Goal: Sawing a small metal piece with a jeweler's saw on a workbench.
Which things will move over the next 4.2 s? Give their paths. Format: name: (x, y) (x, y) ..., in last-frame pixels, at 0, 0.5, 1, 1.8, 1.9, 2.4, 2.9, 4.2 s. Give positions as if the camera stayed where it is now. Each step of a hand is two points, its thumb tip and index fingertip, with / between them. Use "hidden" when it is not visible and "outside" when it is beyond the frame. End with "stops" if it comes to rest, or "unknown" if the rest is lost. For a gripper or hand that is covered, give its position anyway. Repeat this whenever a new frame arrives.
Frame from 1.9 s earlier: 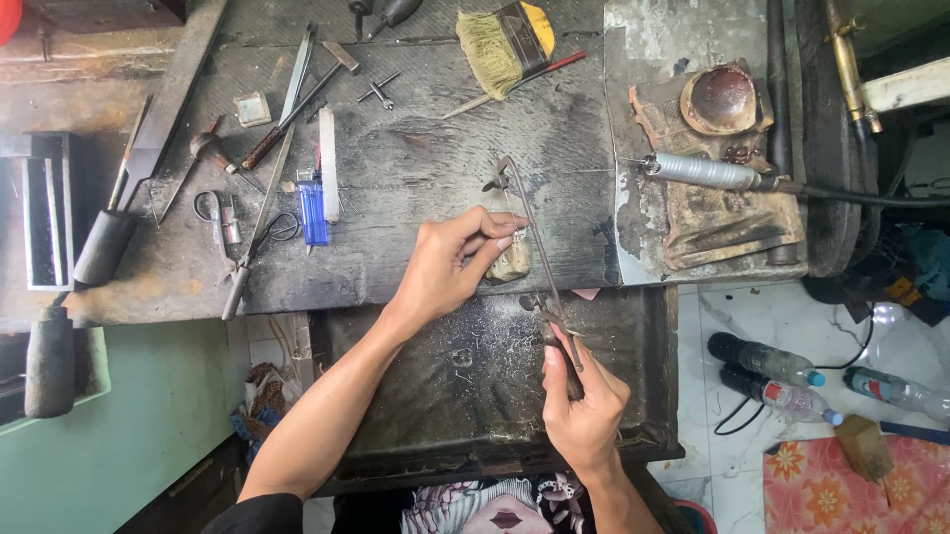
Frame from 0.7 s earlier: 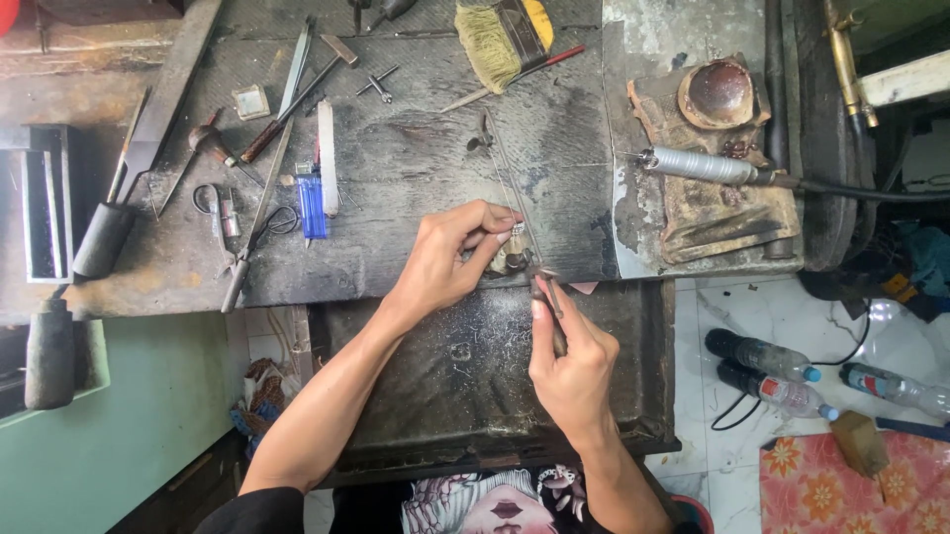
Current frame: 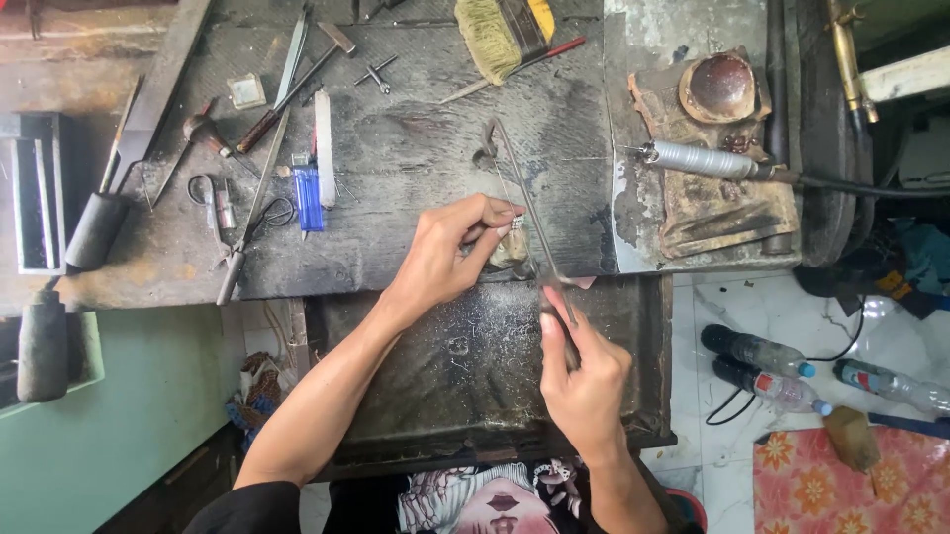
jeweler's saw with wooden handle: (537, 245) (551, 270) (573, 267) (528, 279) (527, 277) (526, 279) (519, 278) (517, 252)
right hand: (548, 325)/(551, 294) (565, 356)/(568, 322) (573, 361)/(578, 328) (540, 360)/(548, 329) (538, 360)/(547, 327) (538, 362)/(548, 335) (538, 366)/(541, 325) (529, 333)/(537, 301)

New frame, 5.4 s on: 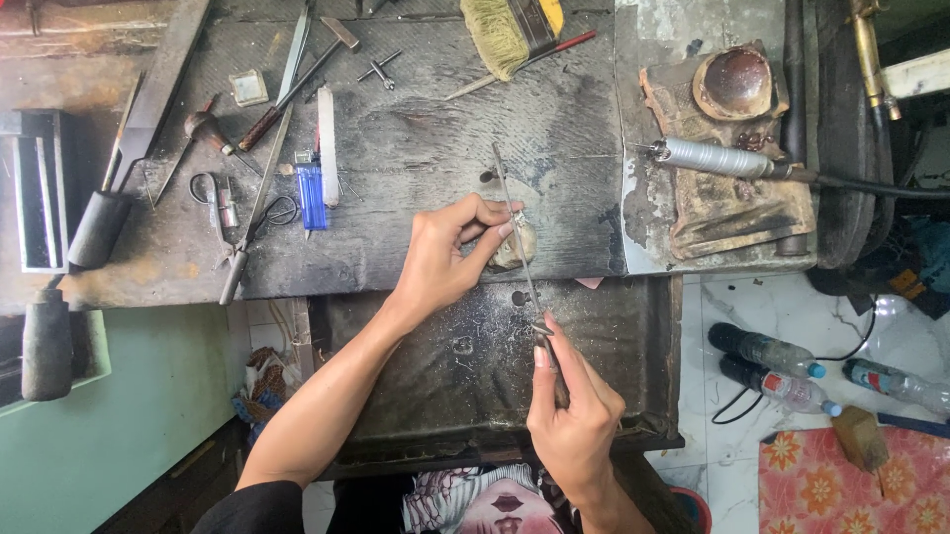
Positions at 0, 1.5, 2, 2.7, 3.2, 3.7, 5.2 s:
jeweler's saw with wooden handle: (527, 271) (512, 253) (518, 247) (523, 259) (530, 272) (528, 273) (513, 254)
right hand: (540, 357)/(550, 324) (535, 332)/(538, 294) (535, 329)/(542, 297) (538, 341)/(545, 307) (546, 359)/(554, 325) (547, 357)/(554, 323) (535, 337)/(541, 299)

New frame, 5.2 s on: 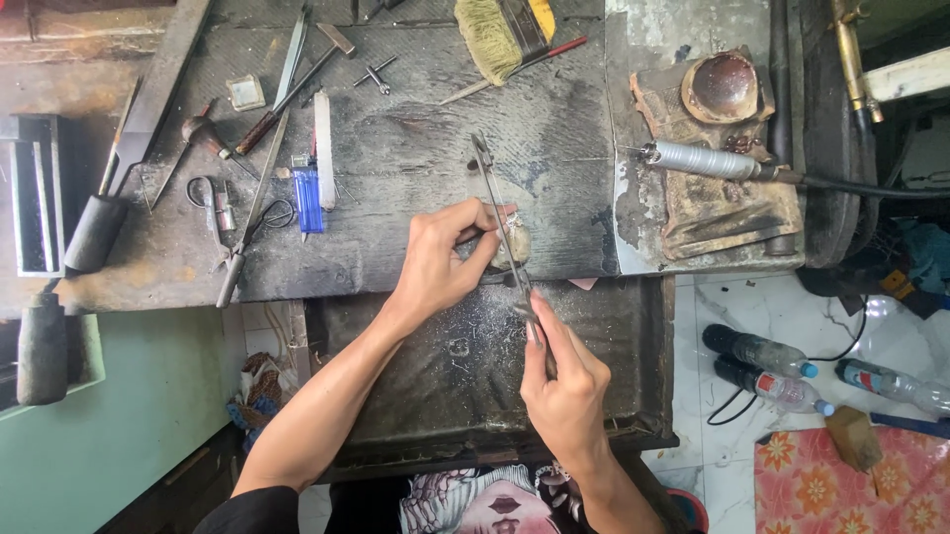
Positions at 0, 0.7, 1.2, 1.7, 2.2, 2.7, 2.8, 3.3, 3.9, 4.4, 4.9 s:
jeweler's saw with wooden handle: (509, 257) (513, 250) (521, 272) (527, 279) (527, 276) (525, 276) (524, 276) (527, 274) (515, 248) (521, 263) (521, 258)
left hand: (493, 237)/(481, 245) (495, 237)/(488, 241) (497, 234)/(483, 238) (498, 232)/(485, 239) (500, 231)/(500, 219) (498, 232)/(487, 239) stops
right hand: (532, 338)/(537, 300) (531, 330)/(538, 298) (543, 355)/(548, 321) (548, 357)/(551, 327) (545, 355)/(554, 325) (544, 356)/(552, 324) (543, 355)/(551, 324) (543, 354)/(549, 324) (531, 324)/(537, 295) (538, 341)/(546, 310) (538, 338)/(546, 308)

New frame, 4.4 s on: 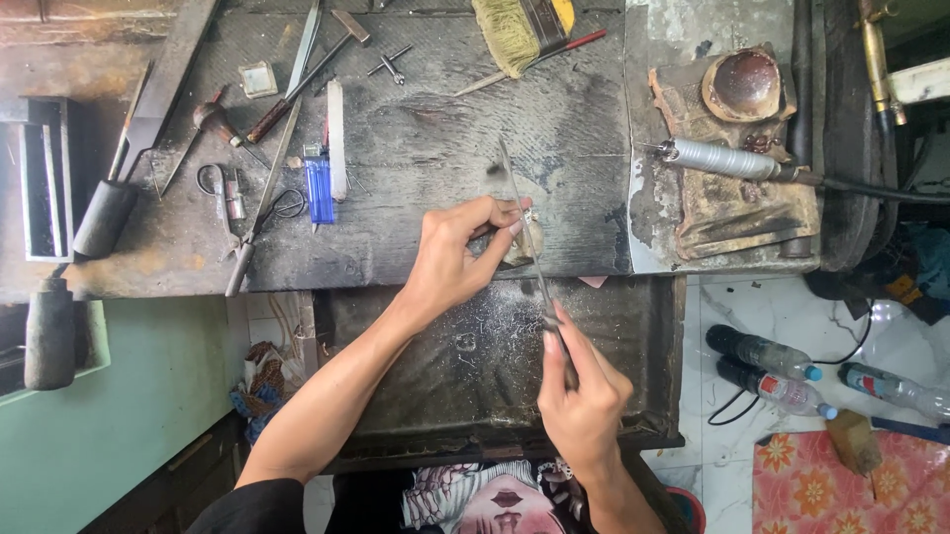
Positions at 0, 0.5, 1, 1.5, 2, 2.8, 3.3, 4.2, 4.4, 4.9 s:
right hand: (550, 342)/(558, 311) (549, 339)/(558, 309) (558, 360)/(566, 329) (554, 357)/(564, 327) (554, 356)/(563, 327) (550, 351)/(556, 319) (548, 339)/(555, 306) (554, 354)/(562, 322) stops

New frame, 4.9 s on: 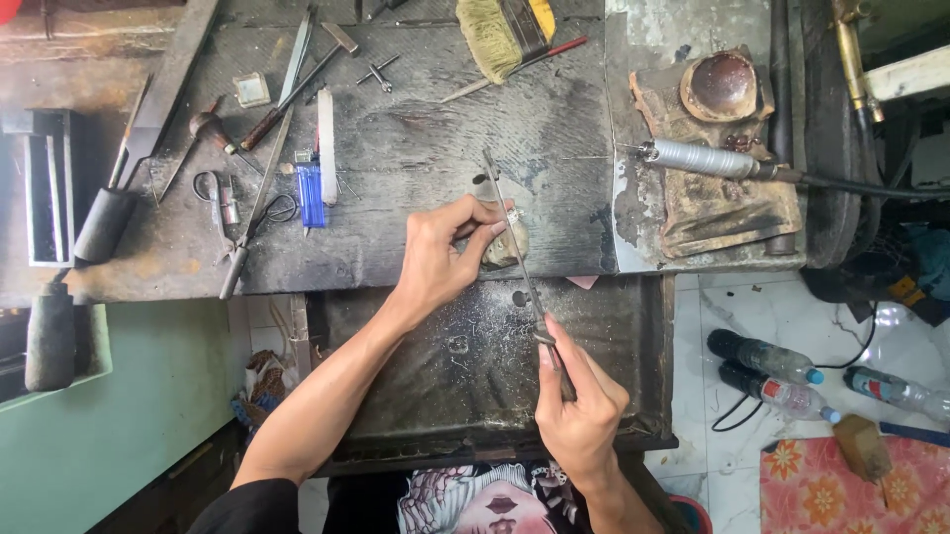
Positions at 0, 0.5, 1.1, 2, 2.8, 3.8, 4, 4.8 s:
jeweler's saw with wooden handle: (525, 273) (515, 240) (522, 257) (592, 268) (625, 259) (581, 259) (584, 260) (522, 273)
left hand: (495, 230)/(492, 228) (497, 230)/(494, 228) (496, 232)/(494, 226) (496, 237)/(496, 225) (502, 233)/(500, 214) (500, 227)/(505, 212) (500, 227)/(505, 212) (499, 229)/(495, 227)
right hand: (544, 353)/(549, 322) (531, 317)/(537, 288) (540, 335)/(542, 308) (568, 356)/(574, 333) (573, 355)/(596, 319) (545, 360)/(574, 320) (546, 360)/(577, 321) (539, 351)/(544, 319)

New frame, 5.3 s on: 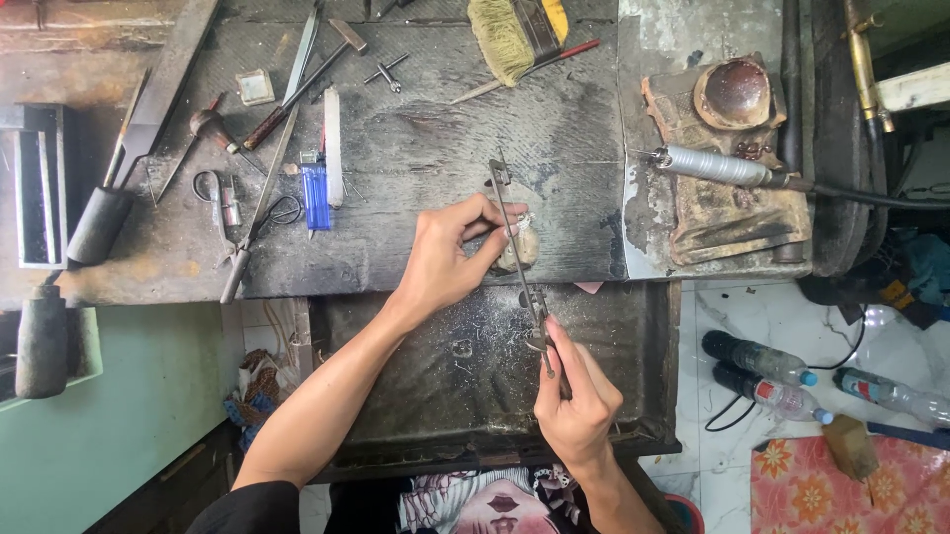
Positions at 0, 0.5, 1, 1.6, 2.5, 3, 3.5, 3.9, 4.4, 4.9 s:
jeweler's saw with wooden handle: (522, 276) (524, 277) (517, 261) (525, 253) (529, 264) (544, 283) (591, 249) stops
left hand: (501, 238)/(495, 237) (502, 236)/(491, 241) (501, 237)/(493, 242) (509, 228)/(498, 236) (506, 226)/(495, 234) (508, 229)/(504, 228) (513, 221)/(508, 209) (512, 217)/(498, 196) (512, 213)/(502, 179) (516, 219)/(513, 207)
right hand: (551, 352)/(550, 324) (550, 352)/(551, 322) (547, 339)/(548, 308) (543, 329)/(549, 300) (549, 346)/(555, 314) (557, 353)/(565, 326) (570, 318)/(579, 292) (564, 320)/(569, 293) stops

